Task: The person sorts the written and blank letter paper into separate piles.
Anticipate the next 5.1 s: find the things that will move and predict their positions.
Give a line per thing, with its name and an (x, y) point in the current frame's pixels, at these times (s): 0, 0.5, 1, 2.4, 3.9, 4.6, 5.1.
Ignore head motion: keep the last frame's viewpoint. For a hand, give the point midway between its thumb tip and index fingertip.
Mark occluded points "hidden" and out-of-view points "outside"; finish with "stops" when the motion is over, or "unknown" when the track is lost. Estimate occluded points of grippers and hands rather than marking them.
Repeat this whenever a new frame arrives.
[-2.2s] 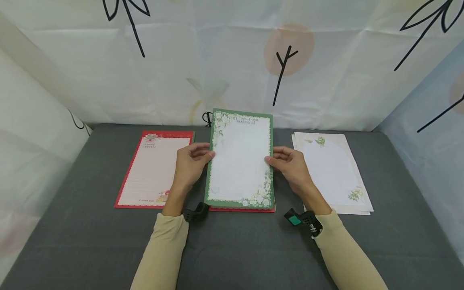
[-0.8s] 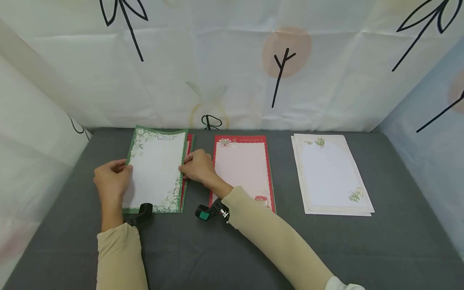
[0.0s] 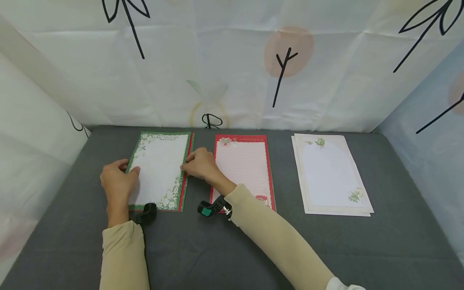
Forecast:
blank red-bordered letter paper: (243, 173) (243, 173) (243, 173) (243, 173) (251, 163) (308, 158) (334, 166)
left hand: (127, 164) (141, 152) (201, 156) (216, 166) (221, 163) (278, 151) (303, 158)
right hand: (180, 165) (199, 161) (250, 157) (266, 164) (278, 158) (336, 151) (361, 156)

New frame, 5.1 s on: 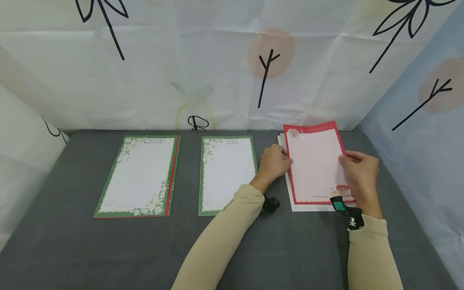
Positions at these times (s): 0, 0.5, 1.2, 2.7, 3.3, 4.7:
left hand: (289, 157) (288, 164) (288, 158) (201, 163) stops
right hand: (342, 154) (341, 157) (343, 158) (257, 164) stops

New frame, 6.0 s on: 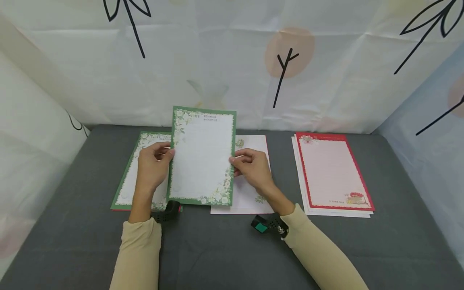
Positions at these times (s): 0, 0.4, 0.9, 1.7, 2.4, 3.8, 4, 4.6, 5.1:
green floral-bordered letter paper: (202, 156) (163, 164) (158, 171) (155, 174) stops
white letter paper with leaf motifs: (243, 174) (243, 174) (243, 174) (243, 174) (243, 174) (243, 171) (243, 170) (244, 154) (261, 152)
left hand: (170, 147) (128, 151) (124, 160) (174, 152) (213, 166) (214, 164) (214, 163) (209, 152) (227, 150)
right hand: (229, 158) (190, 162) (180, 168) (233, 162) (275, 163) (265, 163) (267, 164) (273, 150) (291, 149)

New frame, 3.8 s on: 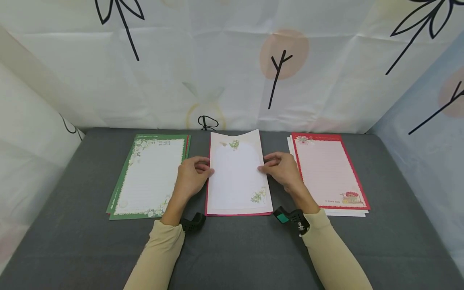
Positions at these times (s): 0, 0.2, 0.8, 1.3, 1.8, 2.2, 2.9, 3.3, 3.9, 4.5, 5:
white letter paper with leaf motifs: (238, 172) (238, 171) (239, 155) (256, 153) (319, 158) (330, 172) stops
red-bordered letter paper with writing: (237, 214) (237, 214) (237, 214) (237, 214) (237, 214) (237, 214) (237, 214) (237, 214) (236, 176) stops
left hand: (210, 166) (210, 165) (205, 153) (222, 151) (288, 153) (301, 165) (229, 158) (206, 165) stops
right hand: (261, 164) (262, 165) (269, 151) (287, 149) (344, 153) (360, 164) (281, 161) (257, 167) stops

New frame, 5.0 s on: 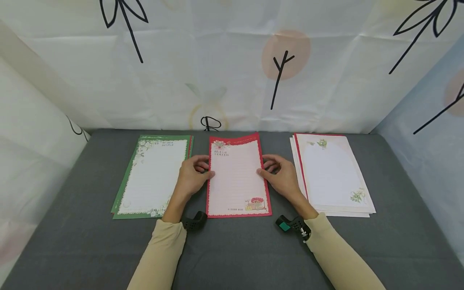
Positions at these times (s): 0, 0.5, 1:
red-bordered letter paper with writing: (237, 175) (231, 167) (180, 163)
left hand: (211, 165) (206, 160) (151, 156)
right hand: (260, 165) (260, 161) (207, 158)

